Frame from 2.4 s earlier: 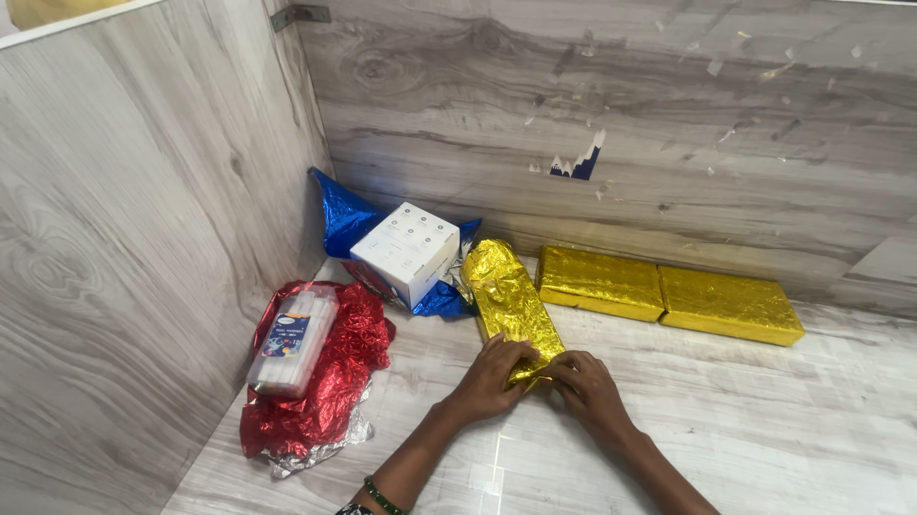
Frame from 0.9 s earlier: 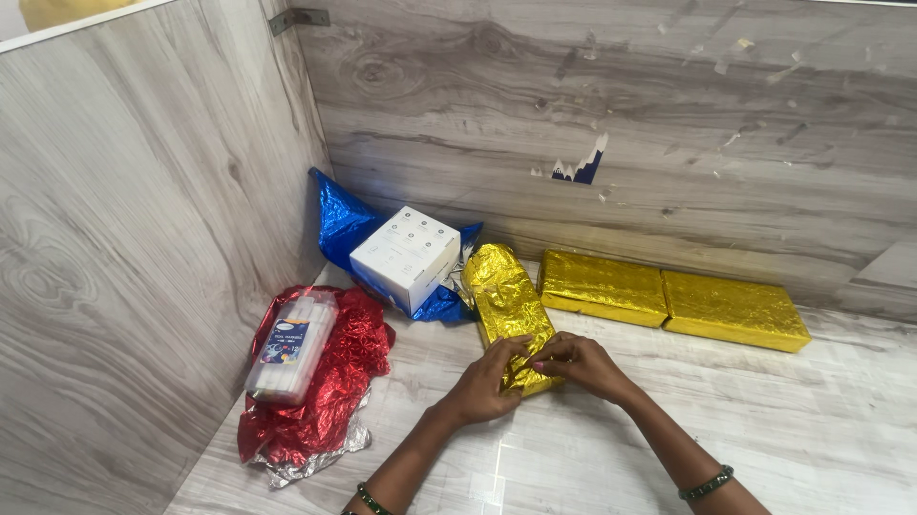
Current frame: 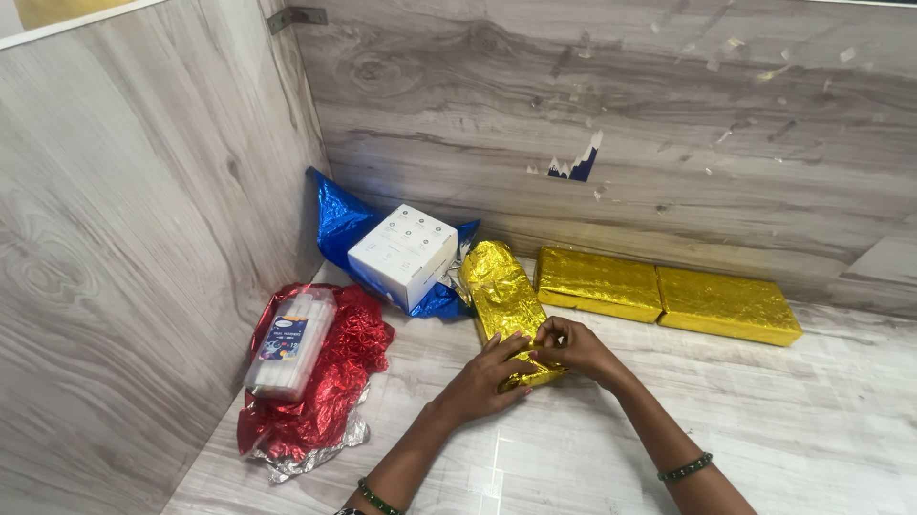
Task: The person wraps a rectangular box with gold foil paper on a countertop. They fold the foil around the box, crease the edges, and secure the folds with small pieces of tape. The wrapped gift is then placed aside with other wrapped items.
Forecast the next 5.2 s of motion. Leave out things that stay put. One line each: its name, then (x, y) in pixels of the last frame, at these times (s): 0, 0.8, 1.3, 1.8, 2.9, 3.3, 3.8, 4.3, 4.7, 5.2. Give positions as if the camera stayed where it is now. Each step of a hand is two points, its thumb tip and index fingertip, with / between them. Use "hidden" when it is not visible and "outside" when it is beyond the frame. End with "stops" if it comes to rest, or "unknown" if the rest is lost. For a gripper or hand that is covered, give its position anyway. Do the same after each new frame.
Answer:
left hand: (528, 394)/(534, 369) (529, 388)/(533, 359) (530, 388)/(533, 363) (529, 385)/(533, 362) (529, 382)/(530, 359) (532, 384)/(531, 361) (523, 367)/(530, 363) stops
right hand: (533, 354)/(540, 345) (526, 351)/(538, 344) (663, 216)/(673, 206) (716, 175)/(728, 174) (568, 322)/(564, 303) (543, 351)/(527, 337) (531, 363)/(521, 350) (535, 374)/(526, 346) (523, 368)/(515, 343) (528, 366)/(523, 363)

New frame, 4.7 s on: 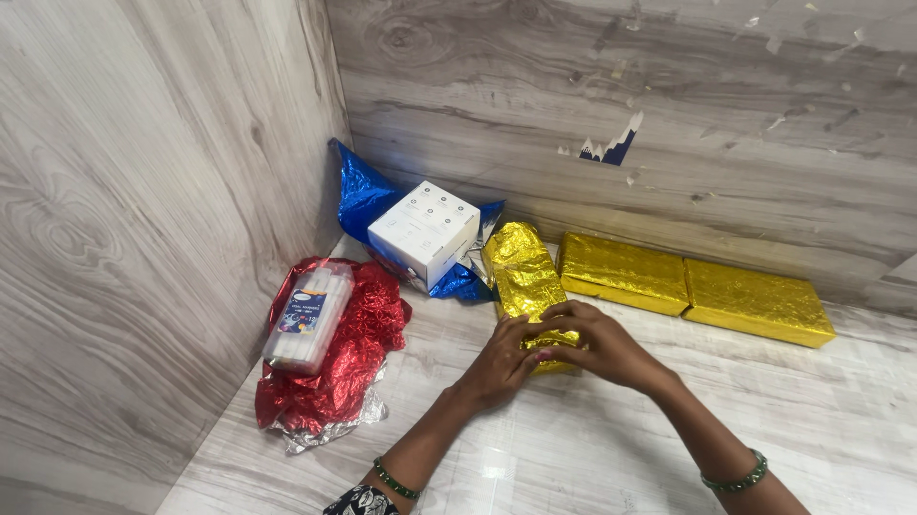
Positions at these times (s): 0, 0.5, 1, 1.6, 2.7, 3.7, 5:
right hand: (545, 358)/(537, 332) (549, 356)/(544, 353) (619, 291)/(608, 284) (572, 312)/(568, 303) (560, 361)/(548, 346) (640, 442)/(618, 400) (543, 388)/(521, 366)

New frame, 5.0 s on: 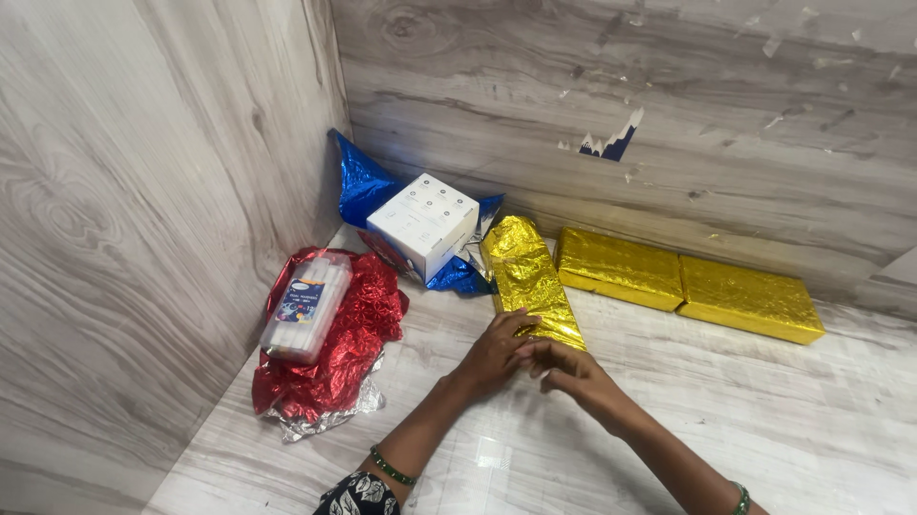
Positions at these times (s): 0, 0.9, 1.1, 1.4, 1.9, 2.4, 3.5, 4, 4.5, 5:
right hand: (543, 376)/(521, 355) (498, 373)/(511, 353) (501, 374)/(515, 340) (555, 329)/(550, 313) (543, 334)/(545, 334) (550, 325)/(552, 328) (566, 339)/(561, 324) (558, 351)/(560, 337) (560, 337)/(560, 327) (560, 339)/(562, 329)

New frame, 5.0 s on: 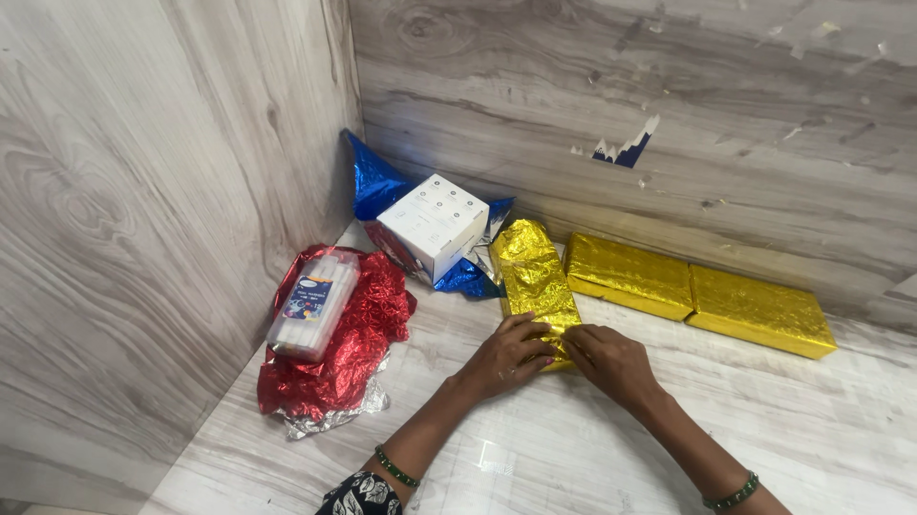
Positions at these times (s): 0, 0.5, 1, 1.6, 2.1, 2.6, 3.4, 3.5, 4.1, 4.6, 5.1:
gold foil-wrapped rectangular box: (540, 298) (539, 296) (540, 296) (541, 297) (538, 309) (534, 323) (555, 368) (560, 361) stops
small piece of clear tape: (504, 376) (504, 375) (504, 374) hidden hidden hidden hidden (495, 359) (556, 371) (565, 382) (613, 349)
left hand: (551, 366)/(554, 352) (550, 364)/(552, 349) (549, 363)/(554, 350) (551, 360)/(547, 326) (538, 327)/(510, 302) (483, 372)/(515, 334) (521, 363)/(500, 313) (540, 368)/(521, 304) (598, 378)/(585, 306) (611, 405)/(620, 333) (587, 319)/(603, 333)
right hand: (567, 347)/(569, 337) (570, 355)/(563, 341) (552, 311)/(565, 298) (577, 313)/(578, 302) (558, 373)/(560, 345) (597, 383)/(575, 371) (602, 386)/(587, 370) (602, 396)/(586, 372) (601, 378)/(587, 347) (588, 380)/(580, 374) (625, 351)/(616, 351)

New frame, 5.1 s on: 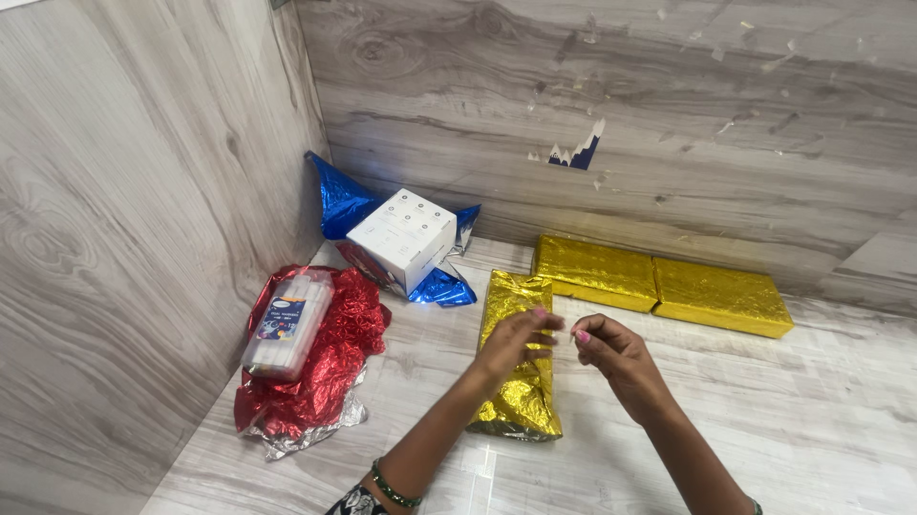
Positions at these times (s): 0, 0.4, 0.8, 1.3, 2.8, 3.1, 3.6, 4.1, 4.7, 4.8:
gold foil-wrapped rectangular box: (517, 352) (517, 352) (517, 352) (517, 352) (517, 352) (517, 353) (503, 353) (498, 324) stops
small piece of clear tape: (572, 338) (572, 339) (576, 327) (553, 315) hidden hidden hidden hidden hidden hidden
left hand: (543, 312)/(562, 323) (557, 332)/(568, 343) (557, 323)/(563, 325) (542, 313)/(547, 320) (558, 368)/(560, 314) (509, 371)/(501, 339) (496, 394)/(490, 366) (498, 358)/(486, 325) (483, 410)/(461, 341) (486, 403)/(460, 340)
right hand: (582, 339)/(575, 340) (586, 337)/(578, 338) (585, 324)/(580, 326) (618, 314)/(598, 303) (544, 383)/(557, 328) (557, 378)/(554, 358) (536, 401)/(524, 367) (528, 381)/(525, 346) (502, 402)/(502, 368) (504, 400)/(506, 362)

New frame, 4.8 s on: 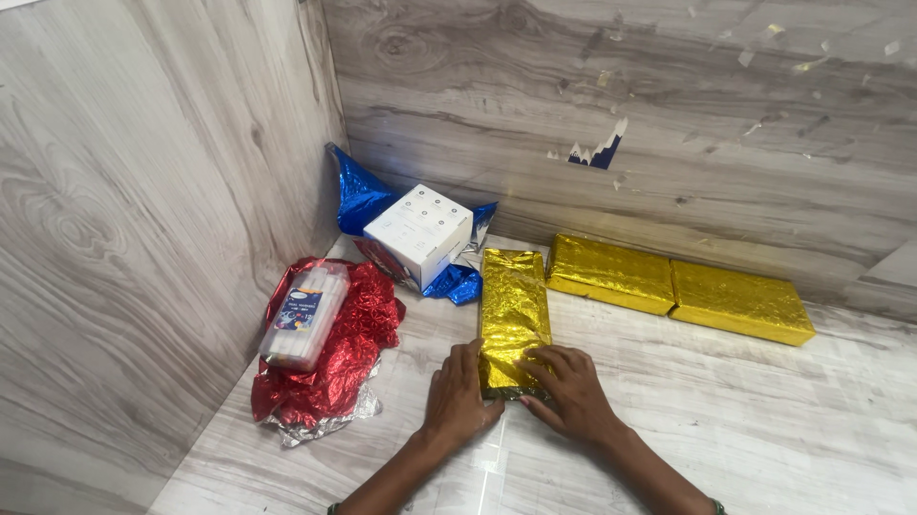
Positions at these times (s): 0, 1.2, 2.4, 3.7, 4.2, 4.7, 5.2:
left hand: (502, 402)/(477, 338) (480, 373)/(470, 350) (488, 365)/(482, 329) (522, 377)/(535, 365) (513, 370)/(548, 360) (516, 373)/(551, 359) (522, 375)/(556, 358)
right hand: (521, 400)/(523, 362) (498, 404)/(491, 382) (502, 400)/(498, 370) (553, 376)/(566, 355) (563, 378)/(577, 349) (555, 374)/(559, 357) (559, 374)/(580, 350)

